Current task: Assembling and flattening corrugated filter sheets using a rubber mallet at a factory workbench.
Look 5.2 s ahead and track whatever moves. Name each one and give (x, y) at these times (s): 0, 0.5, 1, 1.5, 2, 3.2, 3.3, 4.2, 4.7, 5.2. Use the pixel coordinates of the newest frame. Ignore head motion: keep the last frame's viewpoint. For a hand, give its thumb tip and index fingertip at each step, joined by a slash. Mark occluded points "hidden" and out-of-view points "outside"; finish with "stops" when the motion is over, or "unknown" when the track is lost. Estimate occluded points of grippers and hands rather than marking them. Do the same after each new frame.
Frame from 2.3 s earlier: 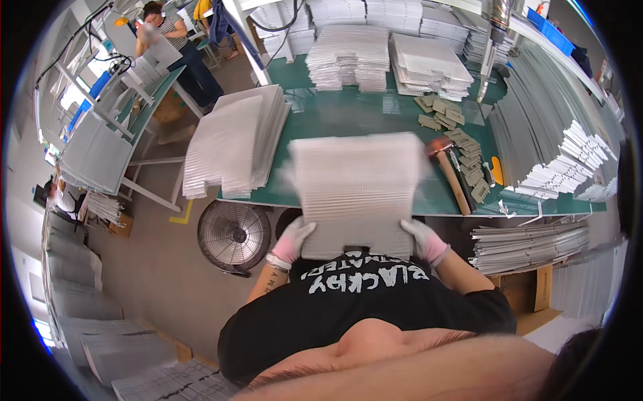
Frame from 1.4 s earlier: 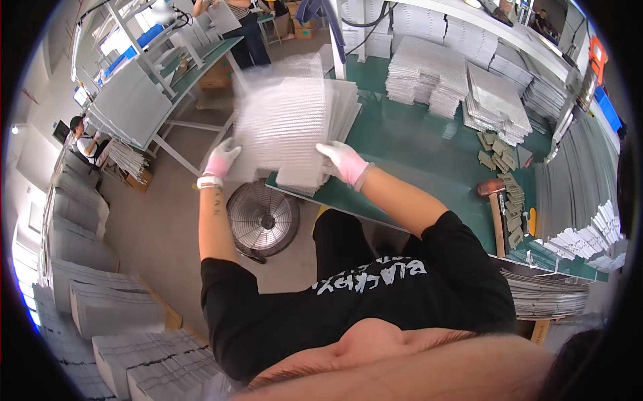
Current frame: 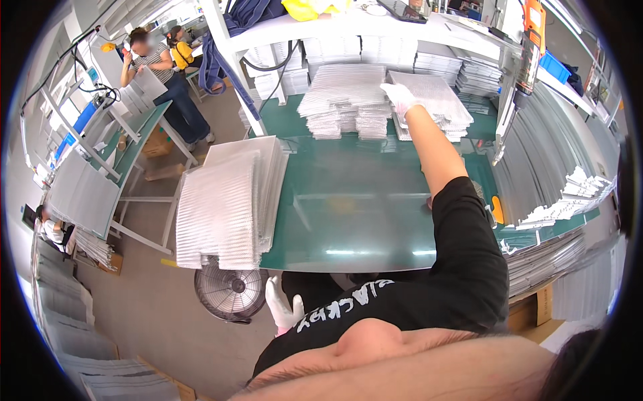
stack of silver corrugated mesh sheets: (345, 88) (338, 90) (337, 87) (343, 85) (339, 85) (347, 82) (363, 94) (425, 180) (359, 219) (371, 193)
left hand: (292, 297)/(267, 282) (298, 289)/(275, 270) (296, 286)/(272, 267) (299, 284)/(276, 265) (303, 284)/(279, 265) (340, 109)/(326, 101) (346, 113)/(336, 109) (318, 111)/(307, 100) (322, 242)/(313, 232) (326, 250)/(310, 233)
right hand: (377, 87)/(382, 91) (381, 86)/(381, 87) (372, 79)/(376, 84) (367, 80)/(377, 80) (362, 82)/(366, 77) (408, 93)/(401, 80) (430, 111)/(421, 97) (483, 215)/(475, 192) (405, 236)/(411, 219) (427, 215)/(429, 165)

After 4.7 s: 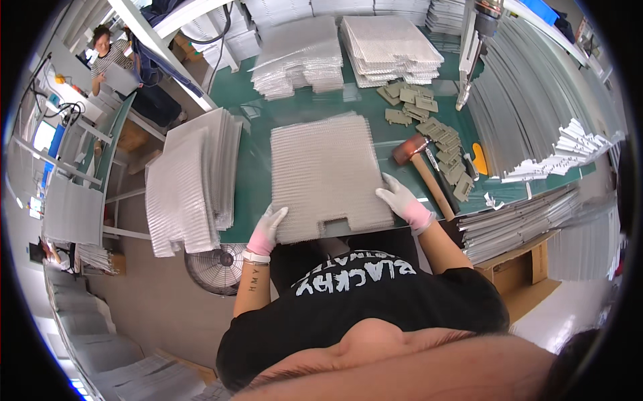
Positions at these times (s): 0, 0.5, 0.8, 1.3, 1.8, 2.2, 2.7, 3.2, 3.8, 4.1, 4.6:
stack of silver corrugated mesh sheets: (327, 176) (329, 151) (303, 173) (339, 186) (339, 188) (338, 190) (339, 185) (338, 197) (343, 198) (343, 195) (340, 178)
left hand: (287, 207)/(280, 196) (290, 216)/(275, 198) (268, 198)/(196, 175) (277, 206)/(237, 177) (268, 227)/(226, 181) (249, 211)/(232, 182) (240, 207)/(239, 182) (259, 199)/(249, 177) (258, 191)/(249, 175) (254, 196)/(245, 181) (250, 192)/(241, 175)
right hand: (377, 193)/(385, 173) (388, 175)/(386, 115) (403, 161)/(359, 115) (455, 207)/(447, 114) (419, 191)/(438, 130) (414, 178)/(440, 139) (419, 183)/(452, 160) (430, 193)/(437, 170) (434, 197)/(440, 179) (425, 186)/(432, 162) (414, 178)/(428, 157)

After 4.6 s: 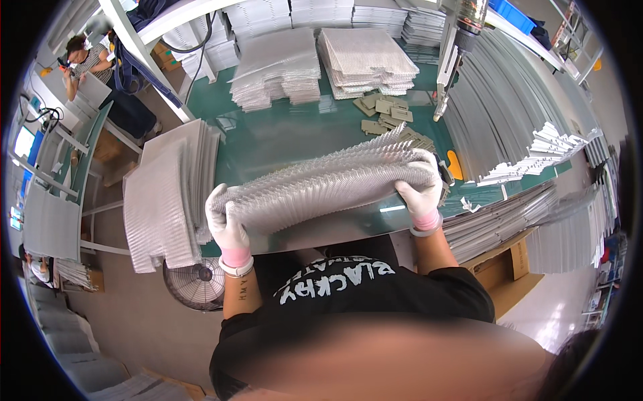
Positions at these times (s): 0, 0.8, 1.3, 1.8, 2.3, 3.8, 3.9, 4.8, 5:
stack of silver corrugated mesh sheets: (321, 188) (318, 182) (317, 179) (314, 176) (314, 179) (321, 191) (321, 191) (324, 200) (322, 200)
left hand: (231, 204)/(222, 186) (229, 205)/(220, 185) (228, 204)/(218, 185) (212, 201)/(217, 180) (213, 200)/(219, 178) (236, 200)/(232, 183) (240, 200)/(231, 182) (273, 225)/(202, 174) (274, 224)/(181, 199)
right hand: (393, 185)/(406, 165) (388, 178)/(399, 157) (385, 173)/(399, 154) (382, 170)/(390, 157) (386, 175)/(395, 155) (396, 174)/(416, 131) (396, 173)/(417, 130) (394, 190)/(428, 132) (396, 187)/(428, 131)

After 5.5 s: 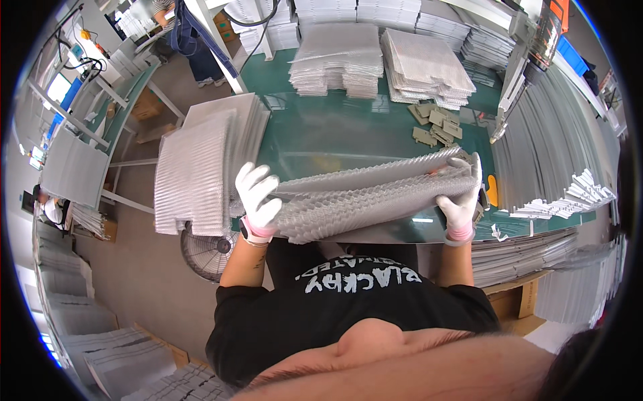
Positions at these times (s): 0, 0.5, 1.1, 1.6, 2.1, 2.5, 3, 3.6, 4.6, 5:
stack of silver corrugated mesh sheets: (368, 196) (370, 195) (374, 193) (370, 191) (369, 189) (369, 187) (367, 185) (368, 178) (362, 177) (362, 171)
left hand: (289, 201)/(286, 197) (287, 183)/(297, 179) (311, 206)/(297, 150) (306, 178)/(295, 156) (298, 152)/(296, 122) (297, 146)/(295, 117) (295, 150)/(294, 121) (294, 145)/(290, 115) (280, 155)/(280, 138) (292, 182)/(281, 135)
right hand: (436, 201)/(474, 152) (435, 199)/(471, 153) (427, 209)/(469, 162) (425, 206)/(467, 161) (424, 194)/(461, 161) (423, 196)/(461, 165) (422, 197)/(462, 157) (425, 193)/(461, 160) (425, 177)/(435, 160) (424, 174)/(436, 157)

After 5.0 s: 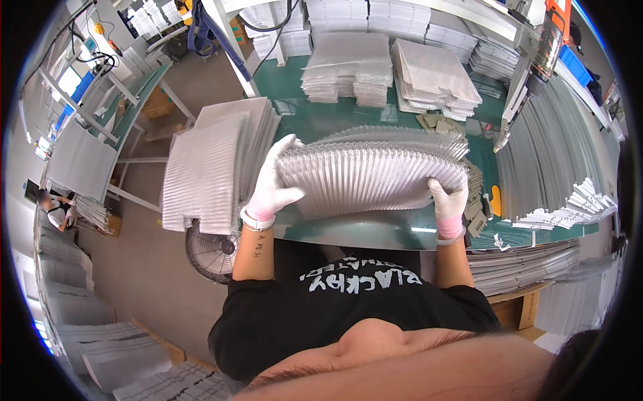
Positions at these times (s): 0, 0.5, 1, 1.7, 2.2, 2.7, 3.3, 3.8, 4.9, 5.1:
stack of silver corrugated mesh sheets: (370, 176) (367, 179) (366, 173) (360, 167) (372, 208) (368, 263) (364, 263) (366, 262) stops
left hand: (301, 184)/(292, 138) (315, 189)/(288, 141) (309, 177)/(298, 135) (298, 178)/(296, 144) (303, 223)/(296, 196) (300, 267)/(301, 248) (299, 268)/(305, 244) (300, 257)/(284, 211) (293, 246)/(278, 209) (301, 249)/(294, 217)
right hand: (429, 181)/(441, 166) (427, 185)/(452, 143) (425, 181)/(454, 141) (415, 188)/(426, 149) (425, 227)/(431, 201) (440, 266)/(432, 246) (394, 217)/(388, 204) (403, 211)/(391, 199) (456, 204)/(448, 199) (456, 209)/(450, 203)

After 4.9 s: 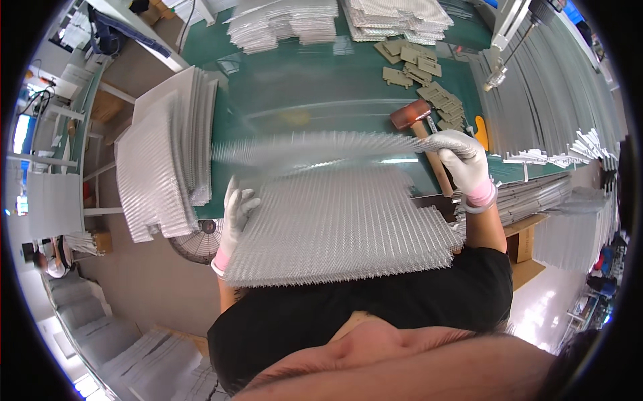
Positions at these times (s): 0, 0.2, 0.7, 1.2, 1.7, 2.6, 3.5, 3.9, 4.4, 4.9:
stack of silver corrugated mesh sheets: (342, 226) (342, 226) (340, 225) (327, 138) (314, 136) (310, 146) (298, 114) (303, 116) (293, 125) (292, 136)
left hand: (262, 221)/(235, 187) (271, 222)/(253, 191) (272, 230)/(265, 217) (250, 152)/(240, 134) (264, 130)/(232, 113) (304, 97)/(287, 83) (253, 65)/(252, 69) (254, 67)/(258, 72) (240, 92)/(237, 93) (251, 105)/(242, 108)
right hand: (440, 151)/(429, 146) (441, 157)/(433, 151) (466, 248)/(421, 204) (412, 122)/(418, 89) (375, 125)/(389, 103) (370, 182)/(362, 168) (374, 134)/(398, 103) (352, 132)/(344, 114) (332, 156)/(356, 120) (331, 163)/(356, 129)

